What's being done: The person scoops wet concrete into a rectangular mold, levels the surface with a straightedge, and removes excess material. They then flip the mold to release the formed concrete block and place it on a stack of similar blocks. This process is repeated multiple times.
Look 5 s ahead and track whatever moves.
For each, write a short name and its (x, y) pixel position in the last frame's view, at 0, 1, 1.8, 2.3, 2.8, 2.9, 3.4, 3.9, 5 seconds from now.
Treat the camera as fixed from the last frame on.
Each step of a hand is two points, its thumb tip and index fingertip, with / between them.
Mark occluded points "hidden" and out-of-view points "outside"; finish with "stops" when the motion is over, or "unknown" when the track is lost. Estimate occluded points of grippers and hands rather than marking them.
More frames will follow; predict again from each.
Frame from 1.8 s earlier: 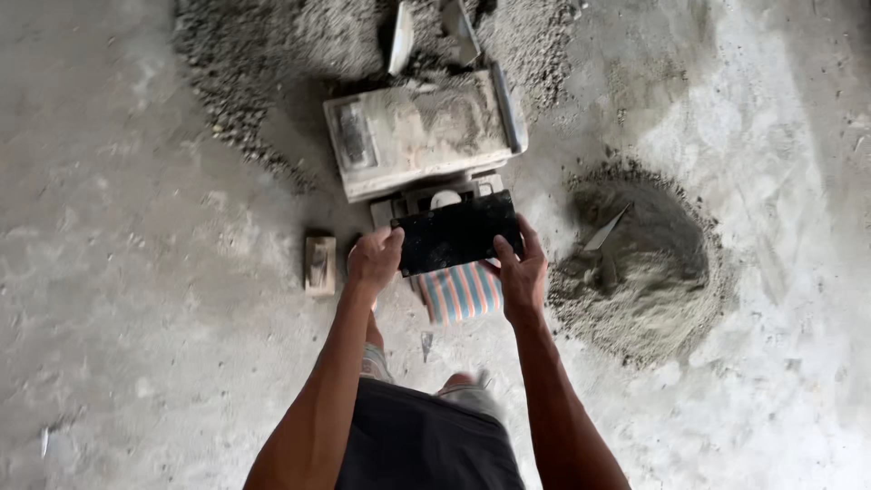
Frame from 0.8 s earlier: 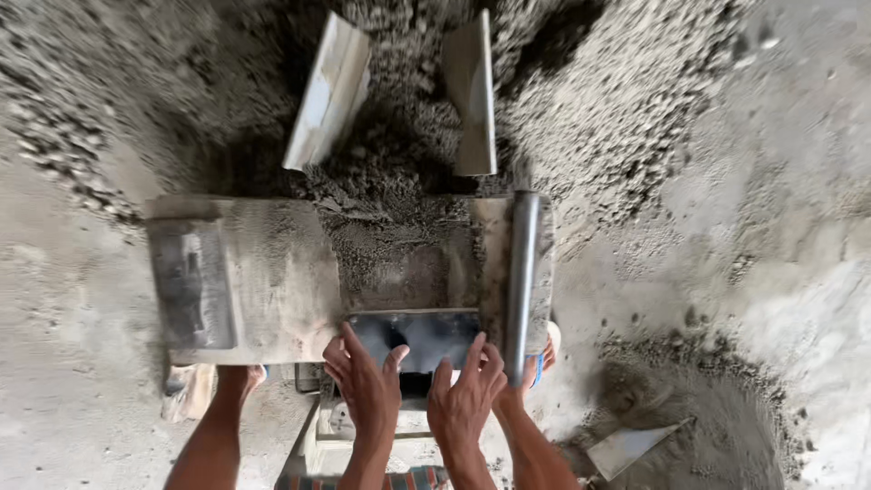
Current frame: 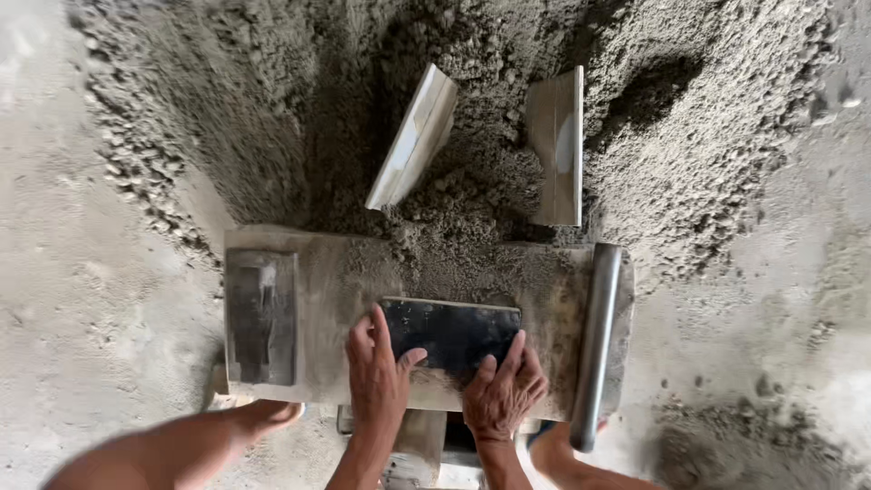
rectangular metal mold with handles: (442, 438) (428, 431) outside (452, 331) (451, 338) stops
metal scraper plate: (414, 139) (414, 139) (414, 139) (414, 139) (414, 139) (422, 115) outside outside (403, 114)
metal scraper plate: (558, 147) (558, 147) (558, 147) (558, 147) (558, 147) (558, 147) outside outside (558, 159)
left hand: (427, 360)/(376, 315) (350, 442)/(346, 453) (286, 466)/(299, 475) (301, 321)/(314, 336) (355, 202)/(333, 185) (399, 146)/(370, 124) outside outside (390, 160)/(393, 147)
right hand: (491, 367)/(523, 343) (506, 462)/(512, 451) outside (593, 334)/(573, 333) (608, 247)/(626, 231) (595, 170)/(624, 155) outside outside (556, 164)/(553, 155)

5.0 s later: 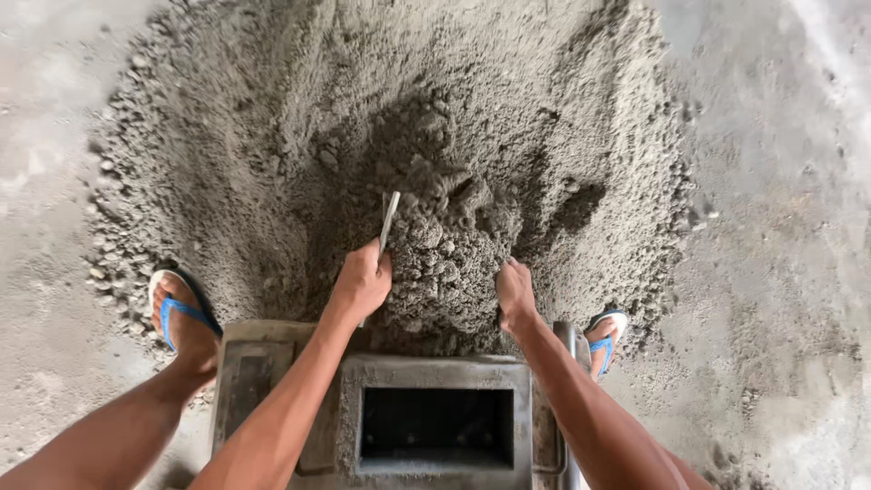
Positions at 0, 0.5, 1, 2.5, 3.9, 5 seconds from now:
metal scraper plate: (386, 231) (394, 242) (409, 298) (346, 305) (372, 262) (401, 365)
metal scraper plate: (510, 264) (548, 251) (557, 266) (433, 303) (517, 316) (436, 418)
left hand: (382, 268)/(382, 257) (381, 340)/(381, 308) (395, 409)/(388, 386) (340, 377)/(329, 349) (348, 345)/(364, 313) (362, 471)/(376, 412)
right hand: (511, 268)/(507, 262) (539, 345)/(524, 343) (567, 384)/(563, 377) (459, 344)/(461, 346) (559, 367)/(554, 363) (479, 475)/(447, 464)

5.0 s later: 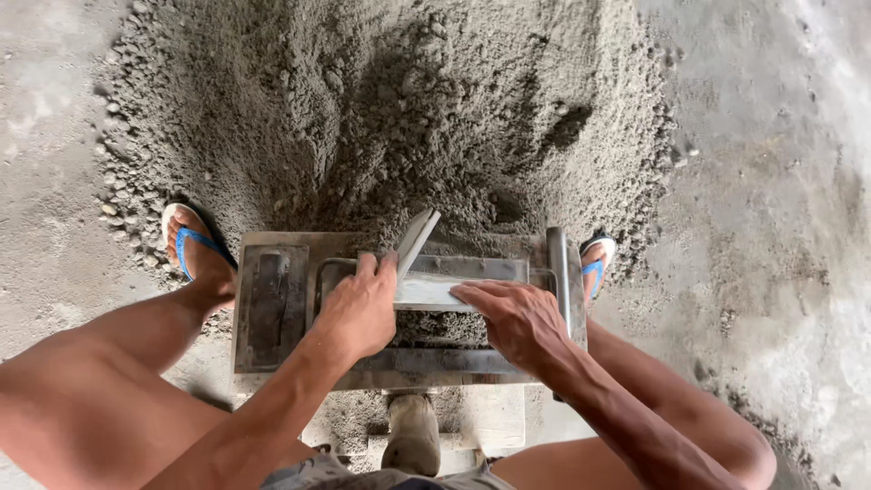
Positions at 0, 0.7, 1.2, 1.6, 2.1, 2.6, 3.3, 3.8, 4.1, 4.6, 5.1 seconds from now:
rectangular metal mold with handles: (442, 321) (442, 321) (442, 321) (442, 321) (445, 312) (450, 302) stops
metal scraper plate: (410, 249) (452, 282) (300, 282) (393, 144) (414, 148) stops
metal scraper plate: (442, 294) (437, 422) (586, 350) (538, 151) (508, 154) stops
wooden tamper block with handle: hidden hidden hidden hidden hidden hidden (121, 486) outside (395, 349) (535, 305) (495, 316)
steel pipe: (561, 299) (561, 299) (561, 299) (561, 299) (561, 299) (561, 299) (561, 299) (561, 299) (561, 299) (563, 308) (648, 309)
left hand: (382, 310)/(391, 270) (424, 307)/(451, 291) (297, 313)/(292, 302) (389, 144)/(381, 140) (340, 271)/(335, 280) (285, 257)/(279, 264) (193, 447)/(183, 443) (14, 365)/outside (461, 332)/(420, 284) (535, 337)/(506, 296) (501, 323)/(487, 295)
right hand: (484, 304)/(456, 303) (475, 424)/(473, 411) (593, 365)/(590, 372) (549, 167)/(544, 160) (555, 289)/(565, 287) (546, 250)/(543, 254) (135, 432)/(134, 418) (136, 281)/(142, 268) (593, 262)/(593, 252) (556, 299)/(573, 289) (646, 272)/(624, 295)

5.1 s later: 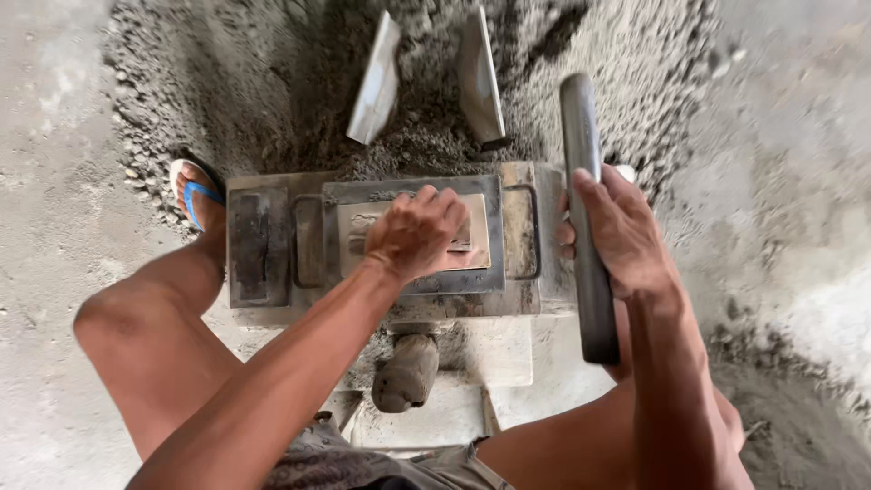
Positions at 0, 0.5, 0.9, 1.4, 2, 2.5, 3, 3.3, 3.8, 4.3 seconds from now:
wooden tamper block with handle: (414, 235) (418, 223) (416, 229) (419, 227) (420, 225) (421, 231) (419, 228) (422, 233) (423, 239) (213, 209)
steel pipe: (589, 218) (423, 332) (431, 300) (423, 312) (436, 276) (445, 322) (432, 305) (513, 299) (520, 266) (520, 266)
left hand: (461, 254)/(442, 225) (367, 289)/(364, 207) (364, 290)/(361, 211) (366, 292)/(363, 216) (368, 290)/(363, 216) (368, 297)/(366, 219) (373, 290)/(366, 218) (426, 285)/(415, 219) (423, 279)/(413, 230) (174, 258)/(143, 208)
right hand: (580, 175)/(563, 205) (427, 288)/(429, 268) (421, 269)/(431, 287) (418, 270)/(422, 296) (407, 273)/(429, 288) (425, 283)/(423, 315) (415, 283)/(422, 308) (502, 266)/(495, 297) (523, 289)/(544, 271) (180, 239)/(149, 202)

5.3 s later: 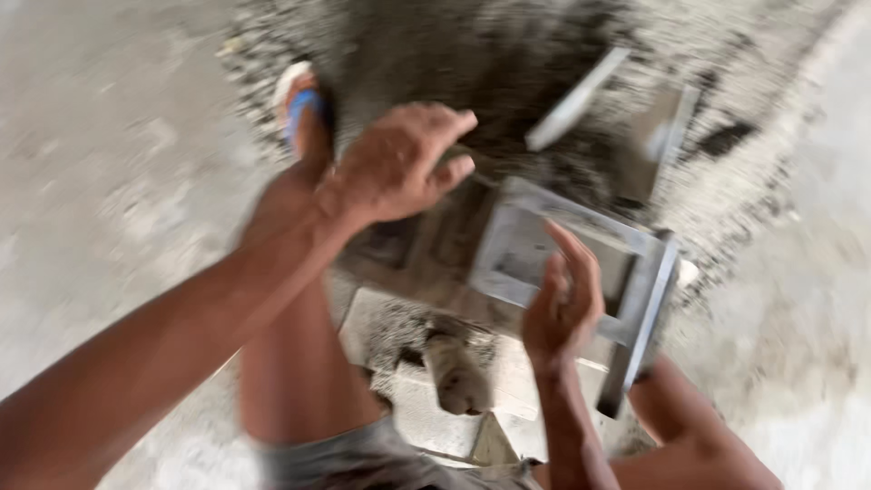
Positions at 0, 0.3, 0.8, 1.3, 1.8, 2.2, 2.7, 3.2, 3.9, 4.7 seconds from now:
wooden tamper block with handle: (278, 280) (259, 304) stops
flat rectangular steel trowel: hidden hidden hidden outside (631, 465) (635, 482) outside (676, 316) (646, 245) (696, 248)
left hand: (464, 165)/(462, 125) (597, 267)/(617, 227) (671, 296)/(681, 250) outside outside outside outside/(844, 449) (577, 219)/(590, 192) (488, 166)/(505, 131) (552, 228)/(559, 194)
right hand: (554, 265)/(544, 232) (621, 256)/(640, 226) (776, 305)/(818, 289) outside (628, 451)/(621, 445) (639, 487)/(619, 481) outside (660, 347)/(674, 343) (639, 260)/(655, 250) (678, 271)/(698, 264)

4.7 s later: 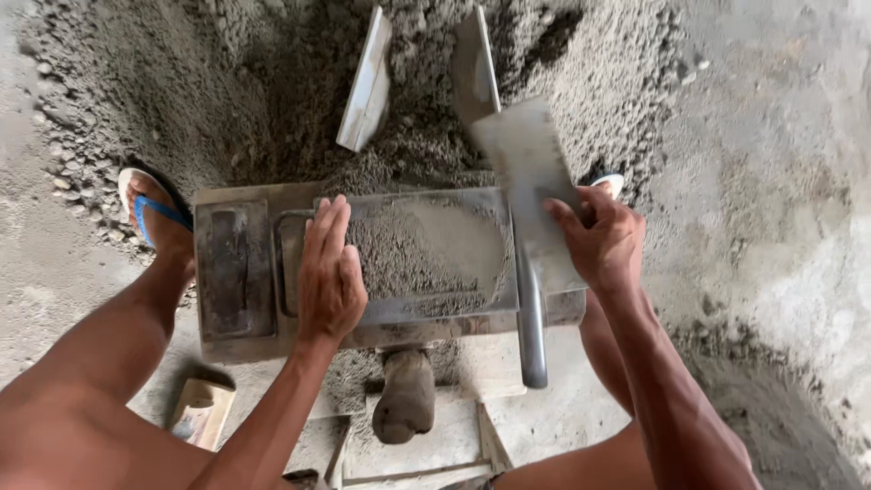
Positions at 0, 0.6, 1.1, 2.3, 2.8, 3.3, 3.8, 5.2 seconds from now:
flat rectangular steel trowel: (535, 195) (523, 249) (435, 237) (512, 244) (401, 255) (447, 263) (497, 214) outside
left hand: (346, 253)/(351, 210) (337, 260)/(342, 212) (206, 280)/(214, 224) (336, 268)/(336, 214) (248, 287)/(244, 226) (337, 268)/(336, 216) (356, 271)/(354, 216) (844, 459)/(815, 437)
right hand: (525, 226)/(547, 209) (513, 266)/(543, 263) (415, 261)/(443, 255) (516, 255)/(528, 243) (414, 273)/(441, 280) (446, 283)/(482, 289) (522, 224)/(546, 225) outside

